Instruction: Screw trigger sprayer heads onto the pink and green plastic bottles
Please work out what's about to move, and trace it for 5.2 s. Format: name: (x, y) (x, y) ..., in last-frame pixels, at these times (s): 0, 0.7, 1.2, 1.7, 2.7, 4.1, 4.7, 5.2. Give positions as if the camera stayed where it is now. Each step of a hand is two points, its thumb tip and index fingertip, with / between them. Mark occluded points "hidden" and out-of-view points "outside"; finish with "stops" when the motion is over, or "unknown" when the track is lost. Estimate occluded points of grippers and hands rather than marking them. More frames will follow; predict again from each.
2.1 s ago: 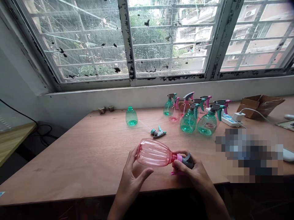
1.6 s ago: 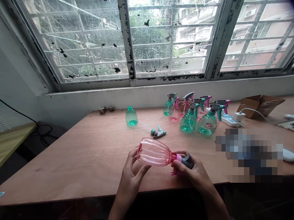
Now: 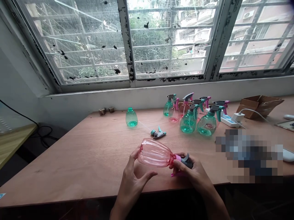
pink plastic bottle: (155, 153) (156, 153) (155, 154) (151, 161) (161, 170) (170, 120) stops
pink and grey trigger sprayer head: (185, 163) (185, 162) (185, 163) (182, 167) (198, 159) (174, 106) stops
left hand: (153, 167)/(142, 147) (150, 163)/(144, 147) (154, 167)/(142, 147) (141, 162)/(140, 147) (165, 193)/(149, 151) (169, 120)/(169, 115) (137, 108)/(135, 106) (137, 124)/(136, 119)
right hand: (174, 160)/(172, 158) (175, 159)/(173, 156) (174, 161)/(172, 156) (168, 173)/(171, 165) (242, 159)/(194, 153) (184, 143)/(179, 147) (156, 141)/(157, 130) (159, 143)/(157, 136)

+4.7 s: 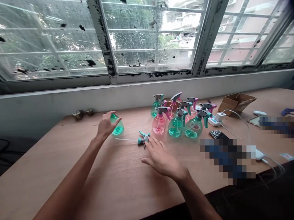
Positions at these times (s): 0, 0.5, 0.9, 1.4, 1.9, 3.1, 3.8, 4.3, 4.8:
green plastic bottle: (117, 125) (120, 130) (124, 131) (131, 135) (144, 146) (154, 156) stops
teal and grey trigger sprayer head: (144, 139) (144, 139) (148, 147) (178, 157) (174, 160) (180, 164) stops
left hand: (119, 117)/(117, 113) (121, 134)/(119, 128) (124, 138)/(121, 126) (128, 143)/(129, 132) (139, 157)/(140, 139) (146, 166)/(151, 153) (145, 176)/(145, 140) (144, 171)/(150, 150) (143, 168)/(150, 154)
right hand: (143, 161)/(144, 144) (147, 159)/(144, 149) (145, 159)/(139, 150) (169, 163)/(169, 157) (164, 170)/(164, 158) (170, 167)/(170, 160) stops

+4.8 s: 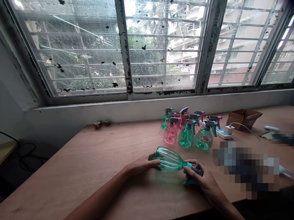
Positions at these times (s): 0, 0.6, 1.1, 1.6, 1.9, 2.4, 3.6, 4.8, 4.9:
left hand: (162, 163)/(167, 154) (163, 172)/(165, 147) (162, 171)/(165, 147) (162, 169)/(167, 149) (162, 171)/(166, 149) (162, 171)/(165, 149) (162, 166)/(166, 150) (162, 172)/(166, 147) (161, 167)/(167, 150)

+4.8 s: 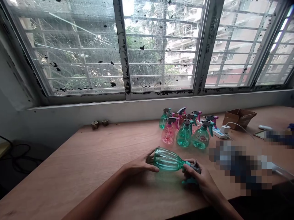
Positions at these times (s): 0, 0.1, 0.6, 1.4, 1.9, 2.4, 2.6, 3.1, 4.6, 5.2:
left hand: (160, 172)/(164, 148) (160, 168)/(165, 150) (159, 166)/(165, 152) (160, 171)/(164, 148) (160, 168)/(166, 152) (160, 166)/(166, 152) (159, 173)/(164, 149) (159, 174)/(163, 148) (159, 163)/(164, 150) (159, 169)/(163, 147)

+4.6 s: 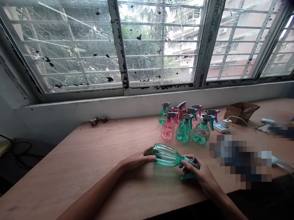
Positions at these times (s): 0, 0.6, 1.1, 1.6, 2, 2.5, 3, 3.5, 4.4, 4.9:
right hand: (183, 161)/(182, 159) (183, 161)/(182, 159) (182, 161)/(182, 159) (182, 161)/(181, 160) (182, 161)/(182, 160) (182, 161)/(182, 160) (182, 161)/(183, 160) (185, 158)/(183, 160) (189, 159)/(187, 165) (209, 152)/(184, 158)

